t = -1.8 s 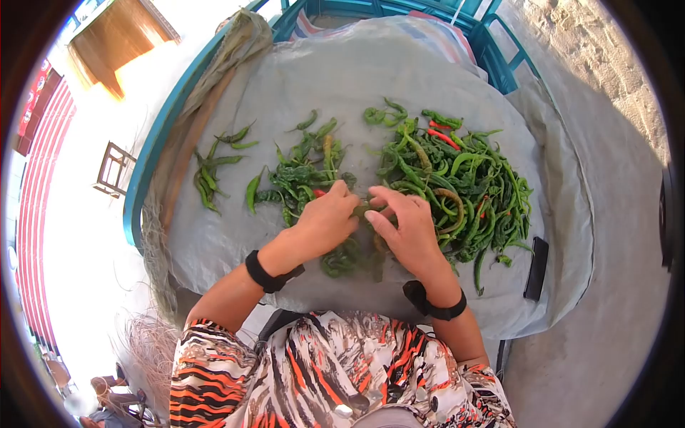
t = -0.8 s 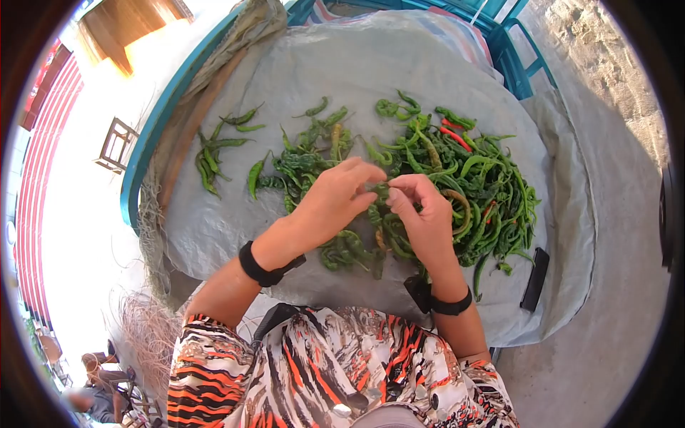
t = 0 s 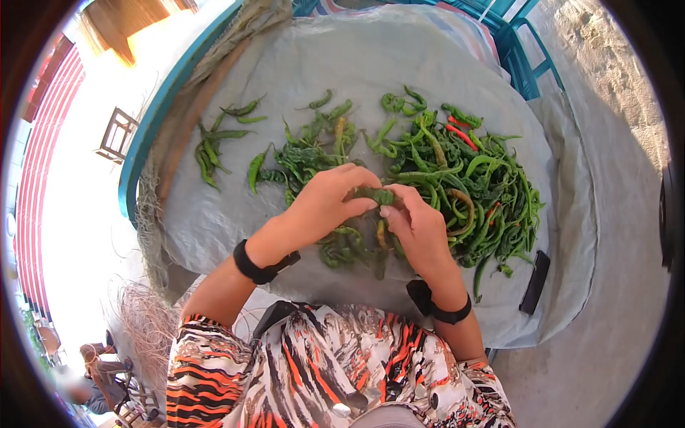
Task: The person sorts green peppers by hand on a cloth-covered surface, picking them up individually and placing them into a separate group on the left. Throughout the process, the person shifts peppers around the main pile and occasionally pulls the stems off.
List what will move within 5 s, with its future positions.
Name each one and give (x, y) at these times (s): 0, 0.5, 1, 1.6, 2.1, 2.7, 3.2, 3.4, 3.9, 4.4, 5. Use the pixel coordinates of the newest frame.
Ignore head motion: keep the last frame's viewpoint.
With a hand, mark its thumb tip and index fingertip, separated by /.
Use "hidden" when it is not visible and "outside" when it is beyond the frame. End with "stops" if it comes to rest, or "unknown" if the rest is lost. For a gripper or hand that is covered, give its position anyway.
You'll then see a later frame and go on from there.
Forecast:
curved brownish-yellow pepper: hidden hidden hidden hidden (363, 194) (363, 194) (363, 194) (363, 194) (364, 191) (402, 168) (422, 153)
dark green pepper: hidden hidden hidden (357, 206) (367, 208) (396, 204) (401, 216) hidden hidden hidden hidden
left hand: (365, 206)/(375, 181) (339, 203)/(348, 183) (341, 218)/(348, 195) (345, 217)/(354, 192) (334, 195)/(335, 178) (333, 196)/(345, 179) (349, 221)/(350, 209) (355, 220)/(361, 202) (348, 210)/(342, 195) (338, 178)/(342, 166) (334, 166)/(342, 161)
right hand: (386, 210)/(387, 193) (382, 204)/(380, 190) (380, 218)/(374, 194) (365, 223)/(368, 196) (377, 220)/(383, 206) (406, 221)/(416, 212) (394, 222)/(399, 194) (374, 230)/(373, 203) (377, 211)/(385, 200) (406, 195)/(416, 184) (362, 255)/(371, 239)

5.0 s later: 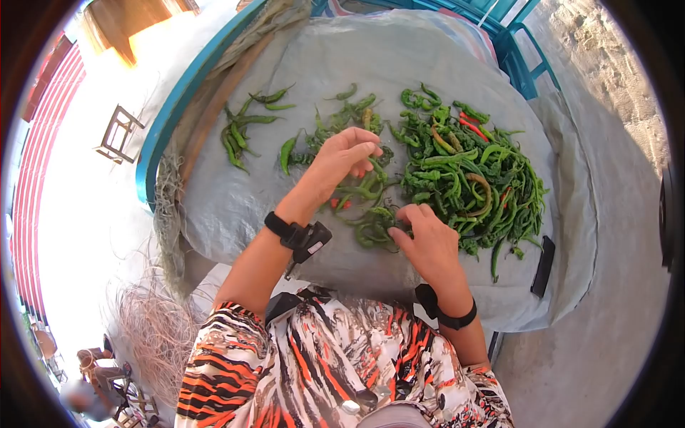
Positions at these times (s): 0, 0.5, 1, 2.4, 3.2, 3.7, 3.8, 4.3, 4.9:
slim light green pepper: hidden (383, 214) (383, 214) (396, 218) (422, 155) (422, 155) (422, 155) (422, 155) hidden
short dark green pepper: hidden hidden hidden hidden (397, 227) (397, 227) (397, 227) (397, 227) (422, 225)
left hand: (371, 146)/(376, 143) (377, 174)/(375, 165) (385, 175)/(384, 163) (388, 209)/(384, 194) (368, 246)/(381, 220) (374, 243)/(382, 231) (376, 238)/(383, 227) (377, 217)/(378, 203) (388, 204)/(388, 193)
right hand: (396, 232)/(403, 217) (399, 241)/(408, 229) (425, 214)/(428, 200) (408, 225)/(414, 220) (442, 202)/(446, 180) (426, 224)/(421, 205) (440, 203)/(443, 179) (428, 213)/(429, 195) (425, 236)/(424, 212)

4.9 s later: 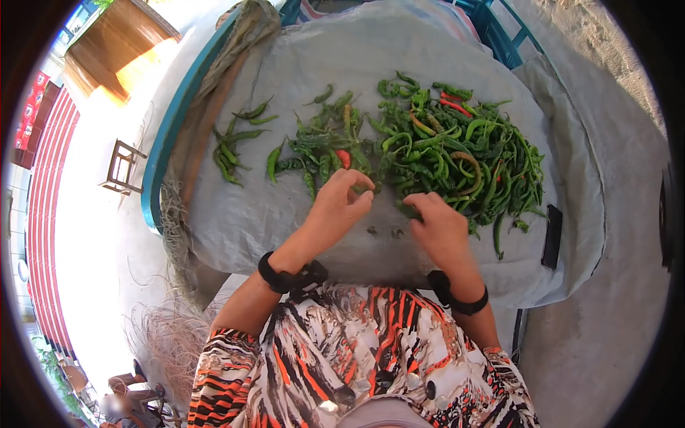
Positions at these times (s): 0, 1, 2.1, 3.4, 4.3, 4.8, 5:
short dark green pepper: (409, 211) (390, 187) hidden hidden hidden hidden hidden
long bright green pepper: hidden hidden hidden hidden (340, 173) (347, 163) (363, 186)
left hand: (369, 195)/(369, 185) (352, 198)/(354, 180) (344, 197)/(348, 184) (328, 184)/(331, 177) (328, 185)/(330, 174) (326, 181)/(327, 175) (347, 189)/(346, 183)
right hand: (415, 222)/(410, 198) (393, 195)/(391, 173) (370, 215)/(364, 205) (359, 201)/(356, 186) (363, 181)/(361, 164) (391, 172)/(395, 148) (376, 192)/(367, 172)

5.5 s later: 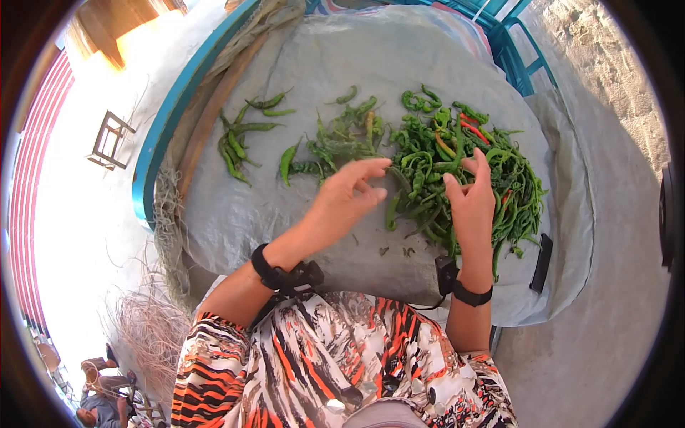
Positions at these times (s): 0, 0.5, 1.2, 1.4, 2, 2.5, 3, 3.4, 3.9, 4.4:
small wrinkled red pepper: (364, 170) (364, 170) (364, 170) (364, 170) (364, 170) (362, 177) (424, 166) (410, 154) stops
wrinkled dark green pepper: hidden hidden hidden hidden (307, 168) (331, 171) (359, 174) hidden hidden hidden
bunch of curly green peppers: hidden hidden hidden hidden hidden hidden hidden hidden (357, 145) (388, 168)
left hand: (380, 188)/(384, 176) (331, 193)/(347, 181) (361, 230)/(369, 218) (358, 234)/(369, 224) (362, 219)/(373, 211) (336, 174)/(349, 160) (344, 184)/(353, 163) (347, 178)/(359, 156) (341, 156)/(355, 142) (384, 177)/(388, 155)
right hand: (452, 174)/(475, 152) (356, 224)/(346, 214) (394, 216)/(387, 192) (396, 220)/(390, 207) (415, 186)/(413, 168) (367, 184)/(368, 174) (420, 179)/(426, 154) (423, 187)/(414, 177) (441, 188)/(456, 165) (390, 193)/(391, 183)

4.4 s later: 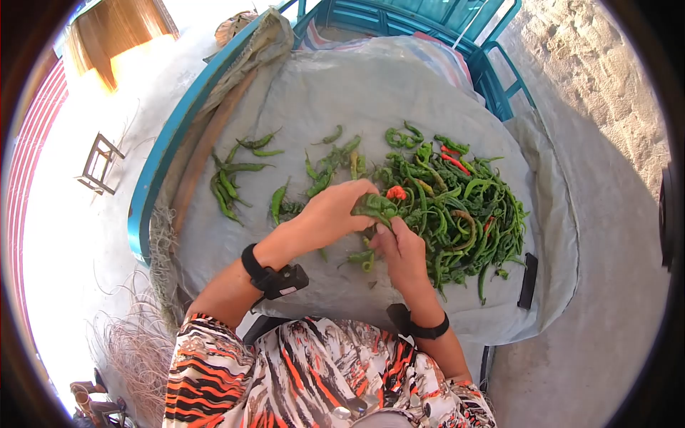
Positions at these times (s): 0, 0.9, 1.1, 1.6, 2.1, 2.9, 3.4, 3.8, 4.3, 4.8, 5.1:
yellow-orange tinged pepper: (354, 164) (354, 161) (360, 172) (378, 209) (375, 192) (381, 188) stops
bunch of curly green peppers: (375, 208) (402, 211) (403, 211) hidden hidden hidden hidden hidden hidden hidden hidden
long dark green pepper: hidden hidden hidden (384, 222) (407, 206) (407, 193) (407, 193) hidden hidden hidden hidden
plump green pepper: hidden hidden hidden (352, 144) (352, 144) (352, 144) (353, 142) (391, 213) (386, 210) (410, 188) hidden
left hand: (370, 217)/(374, 195) (362, 187)/(359, 179) (355, 192)/(347, 172) (369, 239)/(366, 217) (367, 212)/(361, 210) (344, 167)/(343, 134) (340, 163)/(341, 148) (357, 226)/(372, 213) (351, 223)/(348, 207) (351, 210)/(347, 206) (353, 218)/(349, 212)
right hand: (376, 231)/(377, 221) (402, 224)/(410, 207) (403, 226)/(410, 206) (397, 221)/(390, 217) (440, 211)/(434, 202) (410, 221)/(424, 200) (403, 225)/(409, 205) (401, 205)/(400, 190) (400, 206)/(402, 194) (426, 196)/(430, 179) (375, 228)/(369, 209)

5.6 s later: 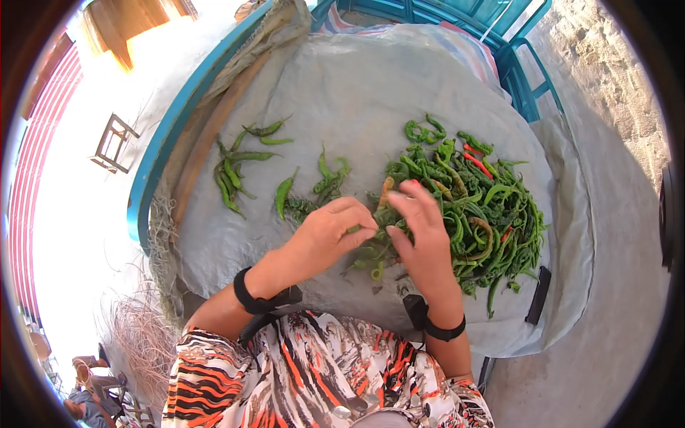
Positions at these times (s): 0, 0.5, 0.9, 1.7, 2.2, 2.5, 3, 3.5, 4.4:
curled green pepper: hidden hidden hidden (338, 187) (389, 204) (388, 173) hidden hidden hidden
left hand: (371, 236)/(371, 227) (348, 194)/(348, 185) (368, 182)/(362, 141) (349, 198)/(344, 186) (350, 219)/(340, 217) (344, 207)/(336, 207) (333, 199)/(330, 199) (338, 208)/(333, 206) (342, 242)/(340, 231)
right hand: (394, 228)/(394, 196) (421, 206)/(425, 183) (416, 214)/(422, 189) (392, 221)/(399, 197) (398, 205)/(400, 186) (390, 222)/(410, 191) (380, 257)/(385, 219) (381, 267)/(373, 242) (435, 216)/(440, 195)

